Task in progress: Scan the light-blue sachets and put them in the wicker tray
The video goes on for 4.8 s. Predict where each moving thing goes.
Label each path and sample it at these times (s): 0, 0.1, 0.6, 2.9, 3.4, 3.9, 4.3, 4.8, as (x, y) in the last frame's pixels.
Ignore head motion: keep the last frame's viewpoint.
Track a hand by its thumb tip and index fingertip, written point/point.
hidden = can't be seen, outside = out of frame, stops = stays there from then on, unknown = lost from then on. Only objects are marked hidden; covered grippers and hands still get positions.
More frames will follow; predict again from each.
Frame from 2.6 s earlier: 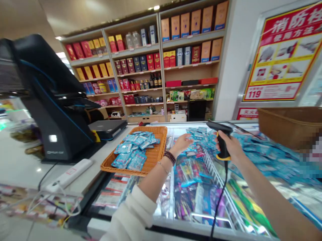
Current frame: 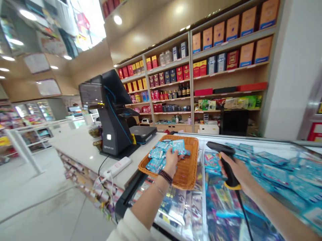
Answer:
black and yellow barcode scanner: (226, 161) (215, 160) (276, 162) (249, 177) (241, 165) (206, 160) (248, 161) (312, 186)
light-blue sachet: (179, 147) (166, 151) hidden hidden hidden hidden hidden hidden
light-blue sachet: hidden hidden hidden (222, 162) (215, 152) (165, 150) hidden hidden
left hand: (179, 149)/(177, 148) (165, 153)/(164, 149) (207, 155)/(207, 146) (219, 165)/(220, 162) (215, 155)/(213, 152) (165, 149)/(163, 146) (194, 153)/(192, 143) (274, 176)/(263, 165)
right hand: (217, 153)/(221, 160) (206, 151)/(210, 159) (262, 150)/(264, 157) (238, 167)/(244, 182) (232, 155)/(233, 162) (198, 151)/(203, 159) (239, 150)/(240, 157) (301, 170)/(298, 178)

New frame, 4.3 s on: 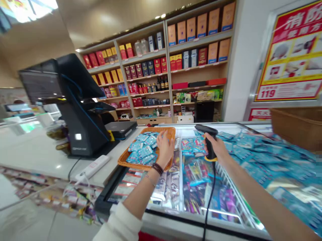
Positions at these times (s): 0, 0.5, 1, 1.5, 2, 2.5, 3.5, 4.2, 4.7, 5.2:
black and yellow barcode scanner: (209, 139) (244, 149) (229, 152) (219, 156) (219, 156) (217, 151) (226, 141) (221, 152) (219, 153) (217, 153)
light-blue sachet: hidden hidden (204, 146) (199, 147) (198, 147) (194, 142) hidden hidden hidden hidden
left hand: (171, 140)/(169, 132) (226, 148)/(220, 142) (203, 149)/(202, 149) (196, 149)/(194, 148) (196, 149)/(194, 147) (194, 144)/(191, 143) (190, 139)/(191, 133) (200, 149)/(196, 145) stops
right hand: (203, 131)/(204, 137) (239, 140)/(238, 146) (223, 143)/(226, 151) (213, 149)/(217, 160) (212, 150)/(217, 161) (210, 143)/(212, 149) (221, 133)/(221, 138) (215, 144)/(219, 151) (213, 146)/(216, 154) (211, 147)/(215, 158)

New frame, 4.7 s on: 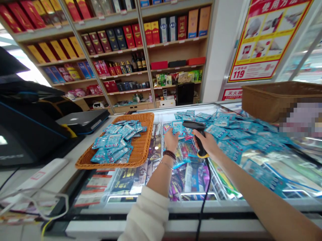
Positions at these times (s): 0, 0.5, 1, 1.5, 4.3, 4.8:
black and yellow barcode scanner: (197, 135) (196, 136) (195, 136) (178, 130) (199, 137) (177, 133)
light-blue sachet: (179, 129) (178, 129) (179, 130) (130, 122) hidden hidden
light-blue sachet: hidden hidden hidden hidden (181, 128) (131, 124)
left hand: (178, 132)/(175, 132) (178, 132)/(175, 129) (178, 132)/(176, 129) (130, 127)/(129, 125) (182, 129)/(179, 126) (130, 127)/(128, 125)
right hand: (191, 129)/(194, 137) (189, 131)/(193, 141) (189, 128)/(192, 135) (171, 123)/(175, 129) (194, 130)/(195, 137) (171, 125)/(174, 132)

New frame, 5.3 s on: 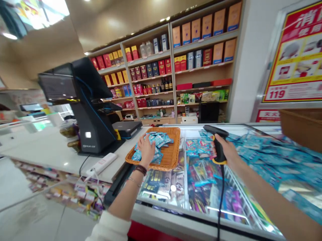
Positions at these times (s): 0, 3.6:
black and yellow barcode scanner: (218, 141) (210, 145)
left hand: (152, 141)/(150, 135) (158, 138)/(153, 130)
right hand: (212, 133)/(212, 139) (204, 137)/(205, 143)

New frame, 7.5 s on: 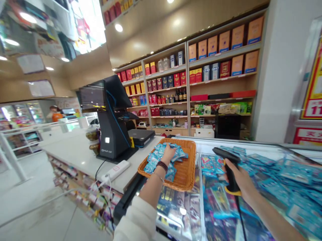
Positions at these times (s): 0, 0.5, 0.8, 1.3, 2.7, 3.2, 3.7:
black and yellow barcode scanner: (229, 167) (271, 172) (266, 179) (255, 182) (253, 183) (229, 165) (265, 165)
light-blue sachet: hidden hidden hidden (221, 161) (222, 162) (176, 143) hidden
left hand: (178, 147)/(174, 143) (214, 157)/(211, 149) (235, 172)/(223, 165) (218, 161)/(215, 158) (219, 161)/(217, 158) (178, 141)/(177, 144) (203, 146)/(200, 140)
right hand: (222, 158)/(224, 165) (262, 162)/(261, 169) (257, 168)/(257, 176) (245, 172)/(251, 182) (242, 170)/(249, 181) (220, 157)/(225, 165) (255, 154)/(256, 161)

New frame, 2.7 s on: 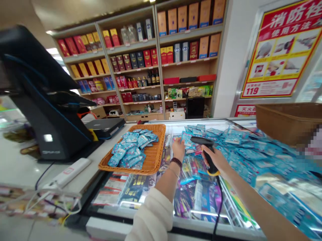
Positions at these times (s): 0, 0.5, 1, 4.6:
black and yellow barcode scanner: (206, 153) (190, 142) (215, 136) (191, 136)
light-blue sachet: (187, 140) (144, 129) hidden hidden
left hand: (184, 139)/(183, 137) (146, 127)/(145, 130) (170, 128)/(168, 123) unknown
right hand: (200, 145)/(204, 152) (183, 136)/(187, 142) (209, 129)/(210, 135) (185, 128)/(186, 133)

